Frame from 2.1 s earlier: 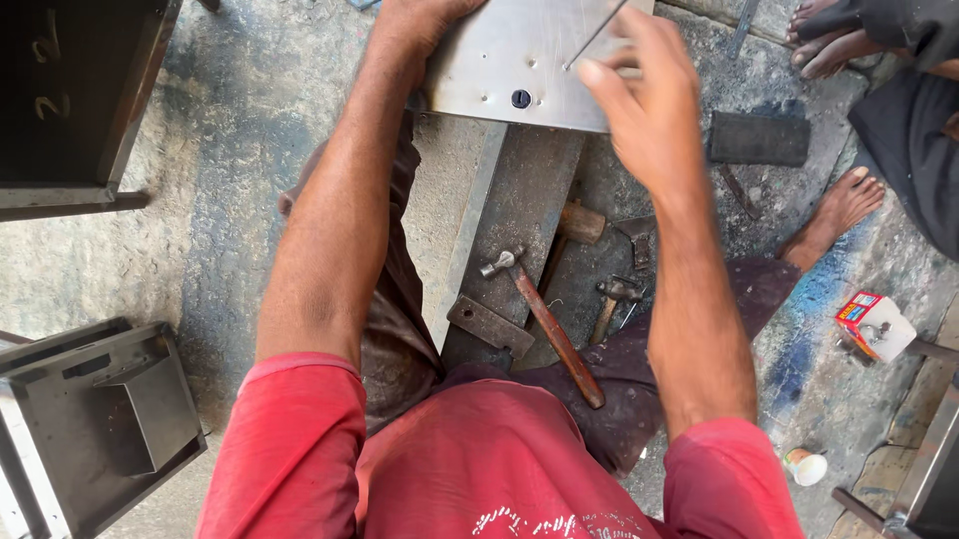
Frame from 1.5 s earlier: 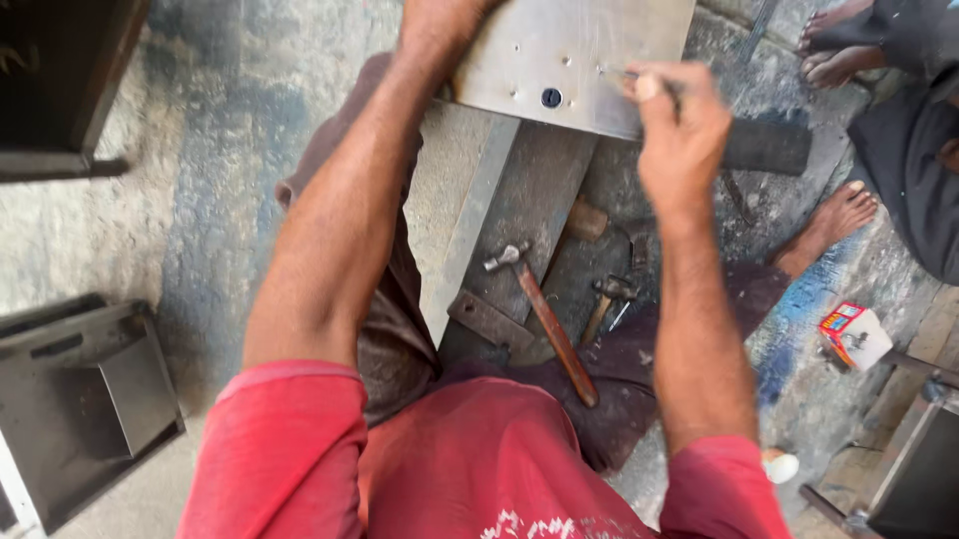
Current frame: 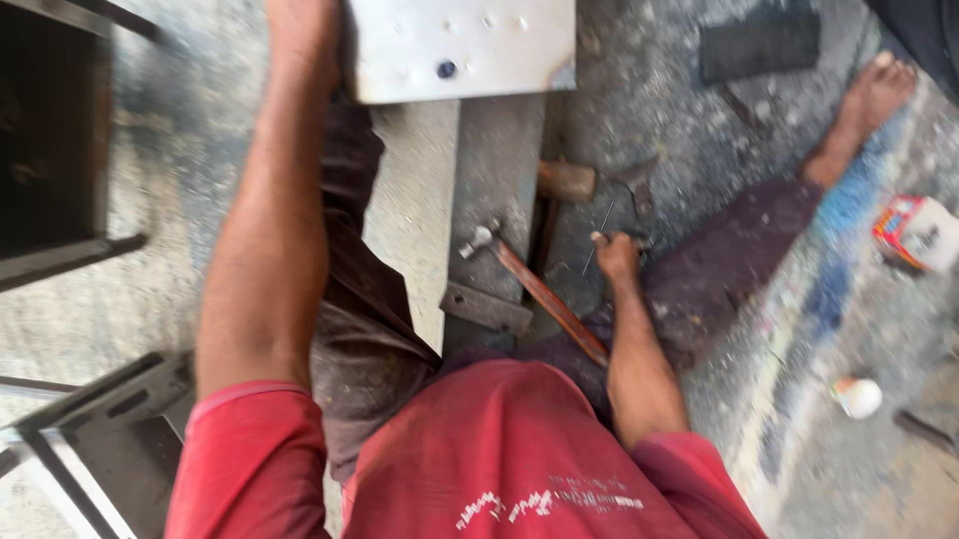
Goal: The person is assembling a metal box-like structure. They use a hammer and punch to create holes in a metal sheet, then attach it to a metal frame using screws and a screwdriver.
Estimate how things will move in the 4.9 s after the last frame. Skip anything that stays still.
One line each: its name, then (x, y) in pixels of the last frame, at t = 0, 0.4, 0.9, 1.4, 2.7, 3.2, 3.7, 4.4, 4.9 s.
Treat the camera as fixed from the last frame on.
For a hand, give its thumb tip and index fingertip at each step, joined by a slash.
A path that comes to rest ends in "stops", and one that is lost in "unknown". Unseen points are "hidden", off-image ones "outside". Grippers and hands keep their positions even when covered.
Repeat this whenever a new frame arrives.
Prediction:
steel door panel with folded edges: hidden outside (518, 2) (514, 243) (467, 193) (448, 197) (376, 174) (500, 220) (488, 186)
thin steel punch: (599, 237) (617, 251) (640, 269) (640, 269) (640, 269) (640, 269) (640, 269) (640, 269) hidden
ball-peen hammer with reddish handle: (539, 292) (539, 292) (548, 304) (590, 318) (570, 264) stops
small flat metal latch with pin: hidden hidden hidden hidden (683, 329) (683, 329) (671, 336) (864, 462) (671, 350)
right hand: (592, 228)/(599, 235) (552, 187)/(550, 181) (545, 306)/(543, 299) (574, 304)/(575, 297) (662, 352)/(672, 336) (686, 354)/(690, 338) (659, 341)/(662, 339) (886, 457)/(874, 454) (700, 372)/(705, 352)

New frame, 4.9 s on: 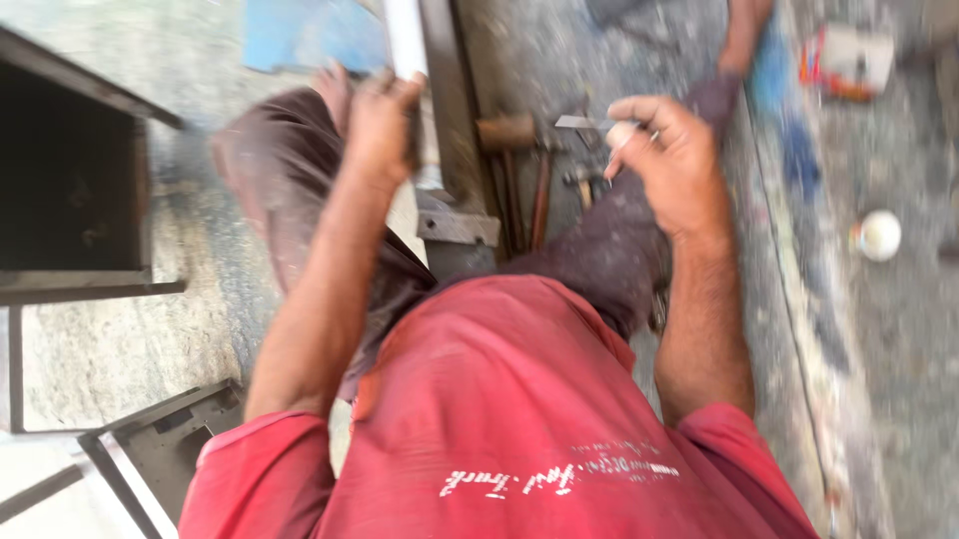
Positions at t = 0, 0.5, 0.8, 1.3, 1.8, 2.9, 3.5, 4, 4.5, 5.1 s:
steel door panel with folded edges: (417, 82) (425, 41) (425, 41) (462, 50) (458, 56) (473, 75) (473, 74) (471, 72) (475, 66) outside
small flat metal latch with pin: (587, 126) (453, 80) (448, 83) (436, 55) (437, 15) hidden hidden hidden hidden hidden
left hand: (415, 79)/(406, 61) (463, 86)/(458, 65) (463, 85)/(459, 80) (435, 74)/(449, 84) (445, 25)/(440, 18) (465, 7)/outside (461, 10)/outside (459, 9)/outside outside outside
right hand: (619, 133)/(615, 114) (475, 56)/(482, 56) (466, 49)/(472, 55) (462, 76)/(475, 53) (452, 106)/(479, 52) (452, 128)/(480, 60) (454, 129)/(482, 63) (453, 126)/(479, 59) (461, 130)/(491, 87) outside

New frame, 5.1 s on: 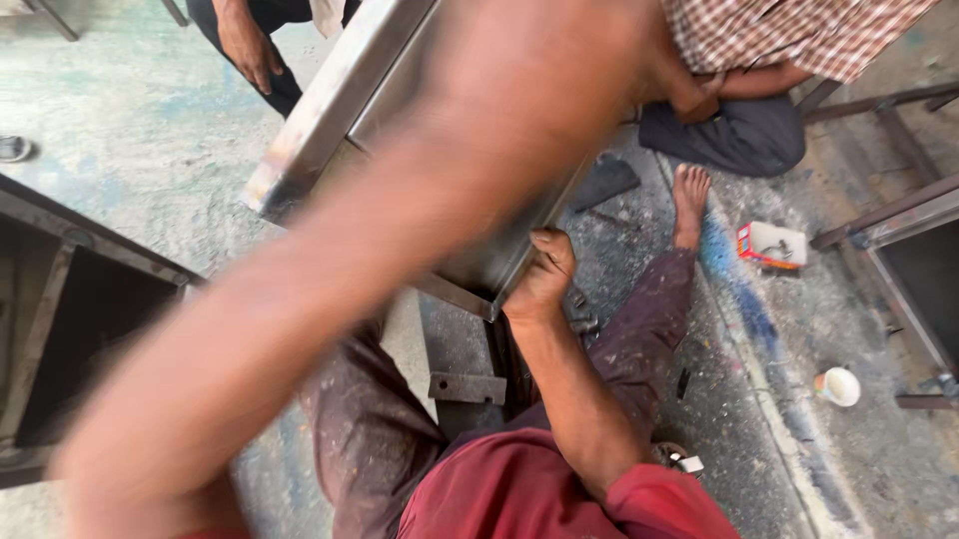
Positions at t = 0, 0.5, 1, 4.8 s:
steel door panel with folded edges: (420, 127) (349, 210) (263, 308) hidden
ball-peen hammer with reddish handle: (539, 348) (539, 348) (538, 354) (448, 264)
right hand: (541, 236)/(523, 199) (437, 345)/(432, 299) (517, 359)/(536, 366) (478, 294)/(465, 252)

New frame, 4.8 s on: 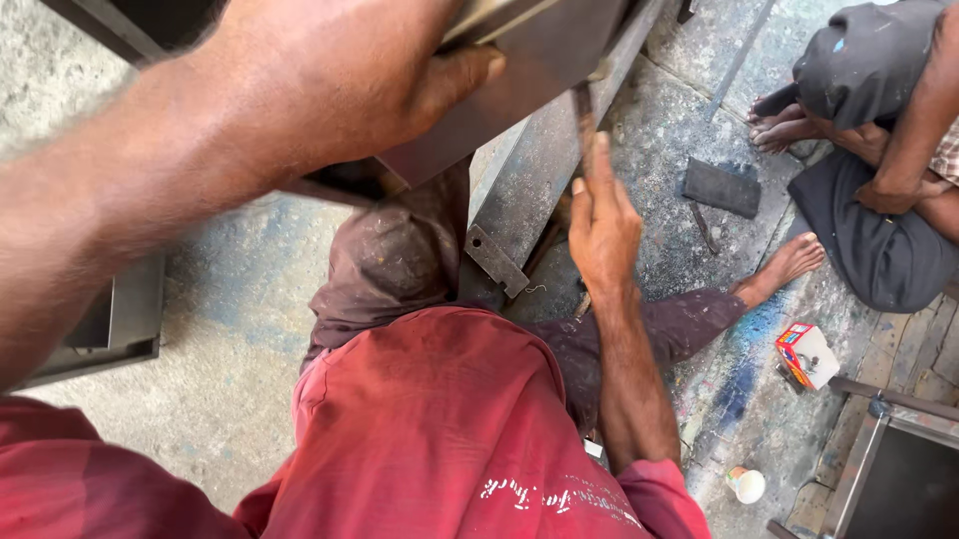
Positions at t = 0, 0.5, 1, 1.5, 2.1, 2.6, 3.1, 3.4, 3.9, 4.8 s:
steel door panel with folded edges: hidden (413, 100) (473, 83) (576, 98) (675, 155) (628, 223) (601, 172) (596, 162) (537, 152) (522, 140)
ball-peen hammer with reddish handle: (589, 142) (607, 222) (574, 277) stops
right hand: (584, 193)/(608, 145) (578, 241)/(623, 222) (538, 244)/(564, 229) (543, 252)/(546, 204) (607, 267)/(636, 237) (590, 262)/(625, 254) (576, 214)/(611, 188) (576, 190)/(608, 166) (638, 307)/(644, 301) (715, 515)/(726, 508)

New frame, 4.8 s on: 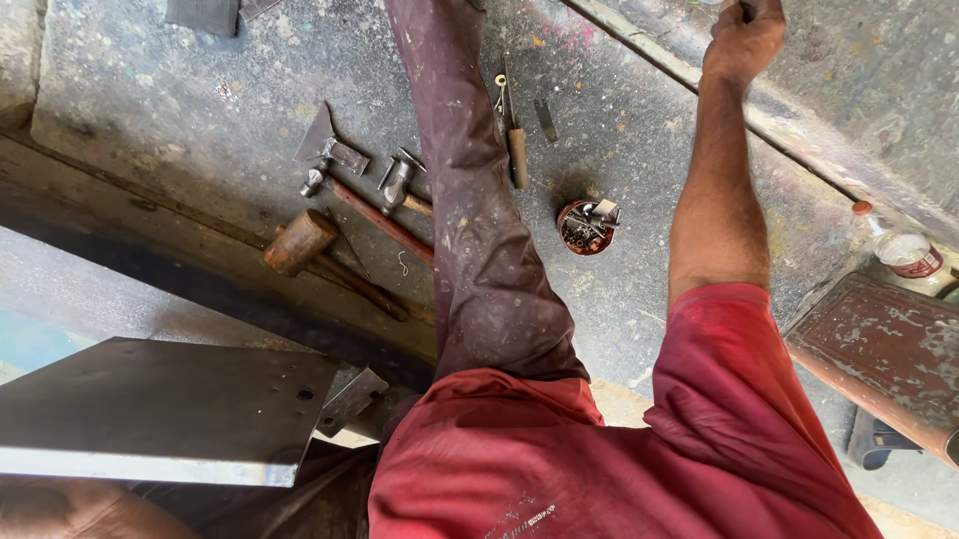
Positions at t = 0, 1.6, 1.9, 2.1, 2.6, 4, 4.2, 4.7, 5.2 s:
steel door panel with folded edges: (172, 412) (175, 410) (186, 408) (194, 380) (151, 406) (134, 417) stops
thin white-tipped stick: hidden hidden hidden hidden (228, 223) outside stops
left hand: outside outside (8, 453)/(12, 406) (21, 410)/(21, 381) (4, 405)/(21, 375) outside/(12, 377) stops

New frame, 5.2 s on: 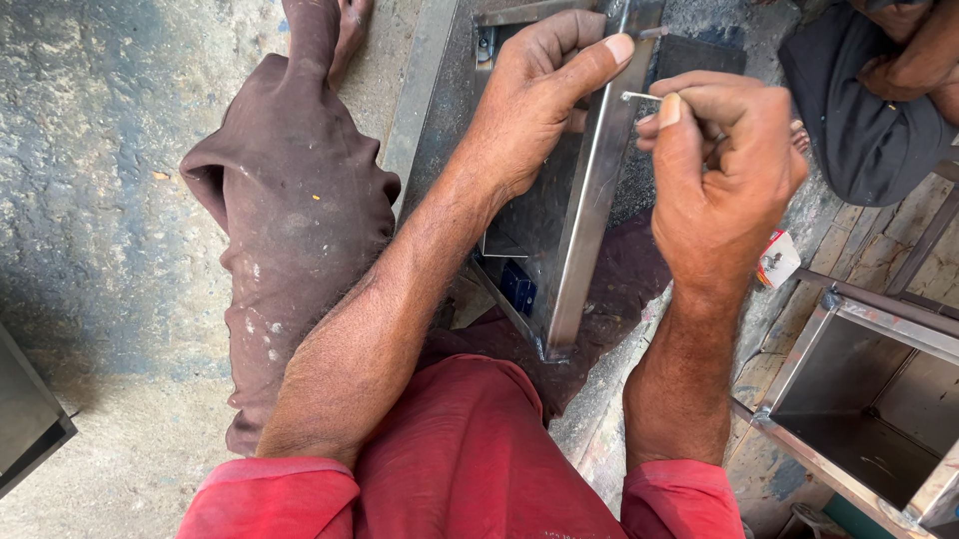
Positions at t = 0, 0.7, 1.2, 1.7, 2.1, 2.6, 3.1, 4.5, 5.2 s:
steel door panel with folded edges: (577, 183) (579, 187) (469, 153) (410, 124) (409, 125) (506, 176) (557, 168) (575, 111) (519, 9)
small flat metal latch with pin: (577, 118) hidden hidden hidden hidden hidden hidden (544, 28) (544, 52)
thin white-tipped stick: (644, 96) (776, 149) hidden hidden hidden hidden hidden hidden hidden
left hand: (618, 47)/(630, 56) (618, 56)/(624, 48) (483, 7)/outside outside outside outside outside/(585, 5) outside outside
right hand: (675, 99)/(685, 107) (811, 178)/(817, 180) (698, 388)/(698, 391) (682, 404)/(688, 406) (677, 405)/(675, 413) (628, 307)/(644, 272) (533, 293)/(573, 225) (619, 211)/(624, 178) (615, 47)/(599, 29)

